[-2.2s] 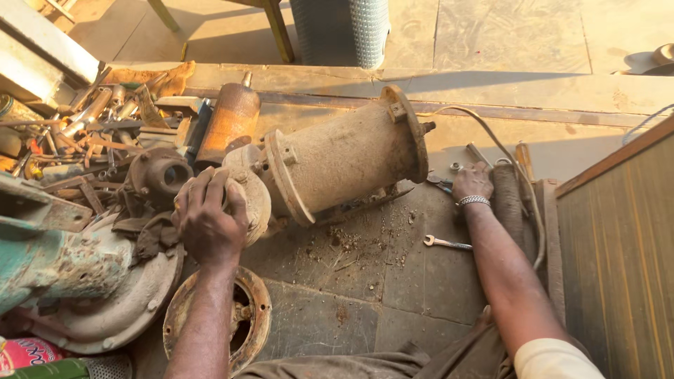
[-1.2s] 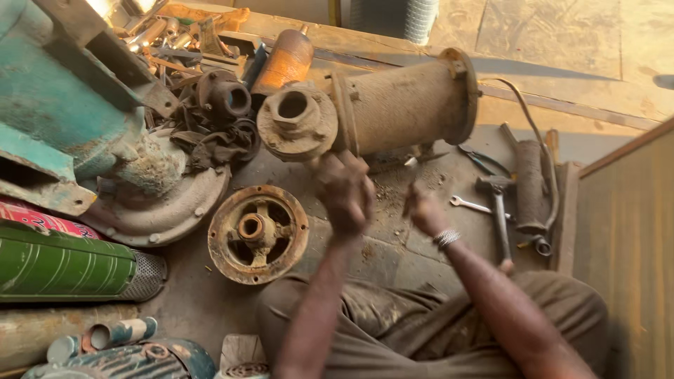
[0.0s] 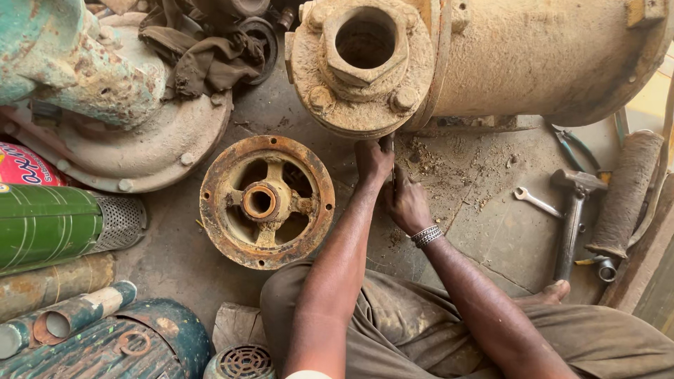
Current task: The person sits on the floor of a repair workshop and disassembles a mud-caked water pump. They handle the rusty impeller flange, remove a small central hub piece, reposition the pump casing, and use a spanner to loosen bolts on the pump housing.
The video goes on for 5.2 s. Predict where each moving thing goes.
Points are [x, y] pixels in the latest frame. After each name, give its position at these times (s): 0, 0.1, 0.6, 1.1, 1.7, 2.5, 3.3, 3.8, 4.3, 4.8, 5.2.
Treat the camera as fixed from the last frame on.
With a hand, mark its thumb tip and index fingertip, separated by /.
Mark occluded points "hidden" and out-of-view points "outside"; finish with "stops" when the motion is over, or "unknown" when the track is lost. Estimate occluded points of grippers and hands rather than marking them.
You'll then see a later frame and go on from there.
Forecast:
large silver open-ended spanner: [394, 174] [396, 171] [399, 172] [402, 169] [399, 171] [407, 161] [396, 160] [397, 168] [397, 157] [392, 146] [395, 146]
left hand: [392, 129]/[389, 148] [393, 129]/[391, 148] [400, 129]/[387, 117] [401, 131]/[397, 118] [405, 128]/[401, 125] [409, 136]/[395, 132] [399, 125]/[392, 121] [403, 124]/[400, 124] [401, 127]/[400, 123] [414, 168]/[388, 153] [421, 152]/[410, 141]
right hand: [388, 179]/[395, 163] [391, 181]/[394, 167] [402, 180]/[397, 178] [400, 182]/[401, 148] [397, 179]/[403, 146] [395, 187]/[417, 159] [396, 179]/[401, 165] [388, 166]/[397, 152] [385, 159]/[387, 150] [386, 146]/[377, 143] [385, 142]/[369, 147]

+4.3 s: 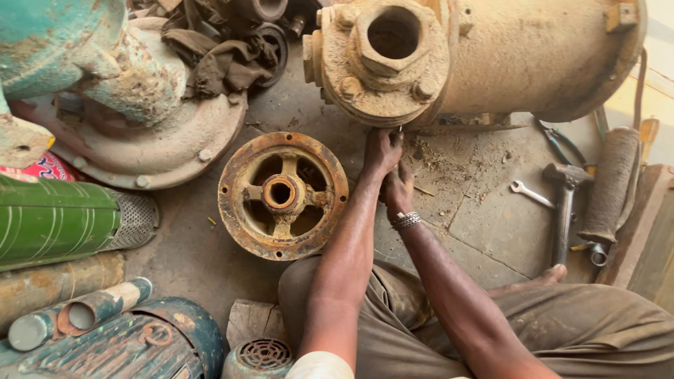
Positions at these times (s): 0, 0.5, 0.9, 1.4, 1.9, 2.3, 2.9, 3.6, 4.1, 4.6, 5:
large silver open-ended spanner: [400, 156] [395, 145] [399, 145] [403, 151] [404, 155] [390, 167] [395, 168] [413, 163] [396, 157] [415, 163] [397, 166]
left hand: [404, 128]/[401, 125] [417, 165]/[389, 153] [424, 149]/[412, 140] [429, 161]/[419, 156] [408, 135]/[409, 133] [399, 146]/[368, 128] [395, 150]/[388, 151] [391, 143]/[393, 146] [400, 152]/[391, 139] [400, 143]/[394, 142] [401, 151]/[393, 147]
right hand: [390, 157]/[390, 149] [391, 145]/[381, 143] [391, 141]/[374, 146] [399, 150]/[378, 161] [394, 140]/[404, 141] [400, 186]/[394, 179] [397, 193]/[404, 187] [420, 189]/[418, 168] [397, 196]/[408, 164] [418, 178]/[418, 150] [390, 195]/[406, 166]

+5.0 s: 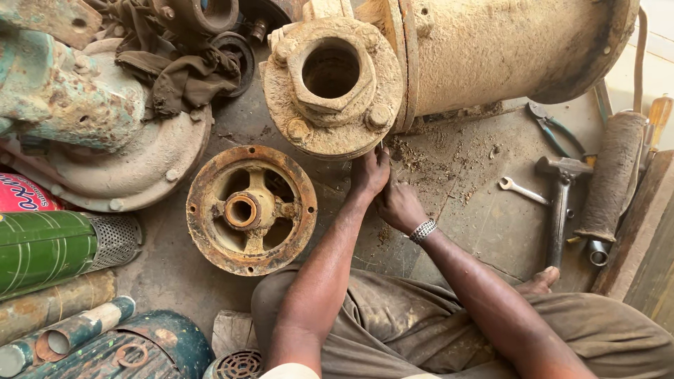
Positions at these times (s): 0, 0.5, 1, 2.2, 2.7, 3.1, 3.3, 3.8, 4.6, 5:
large silver open-ended spanner: [383, 164] [382, 161] [380, 169] [372, 198] [371, 177] [369, 167] [372, 164] [377, 164] [380, 176] [374, 177]
left hand: [387, 149]/[380, 144] [394, 155]/[376, 130] [391, 158]/[378, 126] [371, 147]/[367, 148] [375, 146]/[365, 143] [376, 154]/[356, 136] [380, 156]/[366, 138] [385, 151]/[377, 127] [378, 138]/[380, 138] [378, 137]/[382, 144]
right hand: [377, 195]/[394, 164] [383, 192]/[389, 170] [378, 194]/[386, 172] [374, 211]/[378, 204] [373, 213]/[378, 205] [367, 220]/[382, 211] [372, 212]/[384, 210] [376, 214]/[386, 205] [373, 176]/[379, 171] [364, 190]/[372, 180]

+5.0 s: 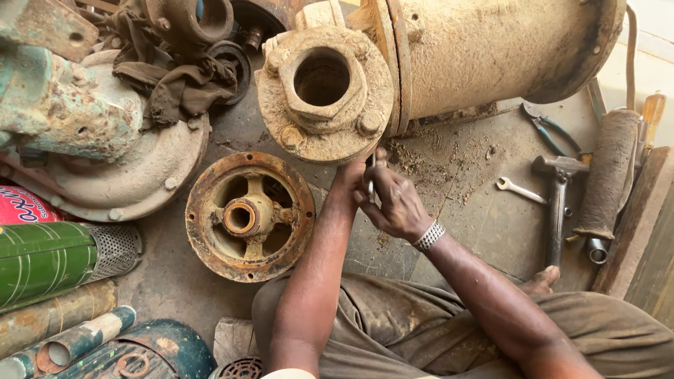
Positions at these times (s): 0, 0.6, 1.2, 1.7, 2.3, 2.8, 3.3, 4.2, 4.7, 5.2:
large silver open-ended spanner: [372, 181] [376, 172] [378, 172] [368, 178] [376, 185] [380, 183] [393, 166] [386, 185] [383, 187] [393, 170]
left hand: [375, 141]/[379, 148] [379, 158]/[369, 159] [382, 155]/[378, 143] [368, 149]/[370, 156] [379, 147]/[373, 154] [380, 148]/[365, 142] [359, 139]/[369, 143] [369, 156]/[371, 147] [369, 144]/[363, 141] [388, 147]/[375, 143]
right hand: [362, 194]/[370, 184] [378, 214]/[383, 209] [371, 223]/[382, 207] [373, 177]/[370, 152] [381, 199]/[376, 196] [391, 190]/[380, 179] [377, 162]/[380, 160] [383, 171]/[386, 181] [381, 199]/[393, 206] [394, 175]/[398, 179]

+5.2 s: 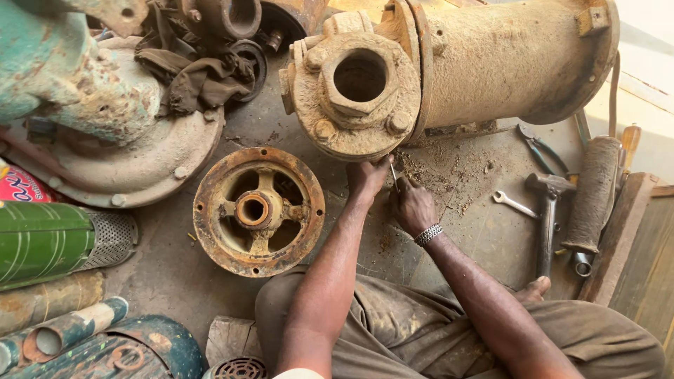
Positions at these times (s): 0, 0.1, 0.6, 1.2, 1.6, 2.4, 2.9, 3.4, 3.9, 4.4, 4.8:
large silver open-ended spanner: [395, 179] [393, 181] [396, 180] [401, 177] [448, 247] [417, 231] [424, 219] [420, 224] stops
left hand: [391, 157]/[378, 152] [391, 158]/[370, 150] [385, 155]/[373, 150] [379, 146]/[380, 153] [386, 132]/[379, 118] [365, 149]/[358, 143] [362, 136]/[366, 147] [366, 147]/[361, 146] [365, 144]/[356, 146] [358, 137]/[356, 143] [362, 138]/[356, 141]
right hand: [395, 184]/[398, 188] [392, 186]/[396, 188] [395, 185]/[397, 179] [411, 200]/[409, 194] [468, 261]/[458, 252] [436, 241]/[431, 243] [438, 237]/[431, 226] [436, 238]/[430, 234] stops

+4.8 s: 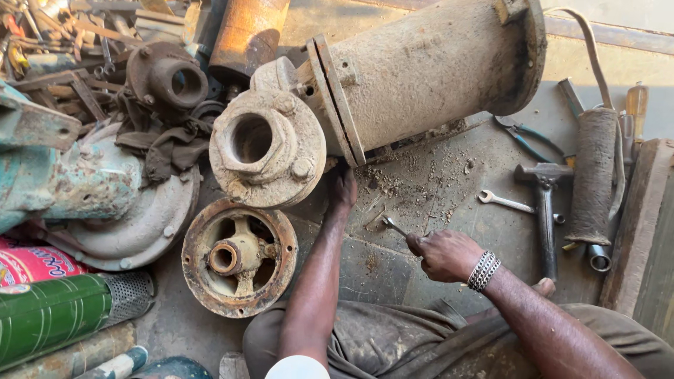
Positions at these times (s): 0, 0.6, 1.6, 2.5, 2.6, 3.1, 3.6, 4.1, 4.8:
large silver open-ended spanner: [411, 238] [417, 232] [432, 234] outside outside [489, 327] [368, 201] [370, 191] [378, 199]
left hand: [346, 157]/[345, 160] [357, 146]/[353, 148] [429, 285]/[425, 273] [340, 372]/[340, 356] [373, 337]/[366, 326] [416, 333]/[417, 305] [362, 170]/[359, 168] [370, 182]/[364, 170] [356, 171]/[361, 175]
right hand: [428, 252]/[423, 247] [432, 252]/[412, 231] [435, 252]/[437, 229] outside outside outside/[487, 357] [368, 217]/[376, 206] [363, 207]/[376, 196] [375, 193]/[376, 181]

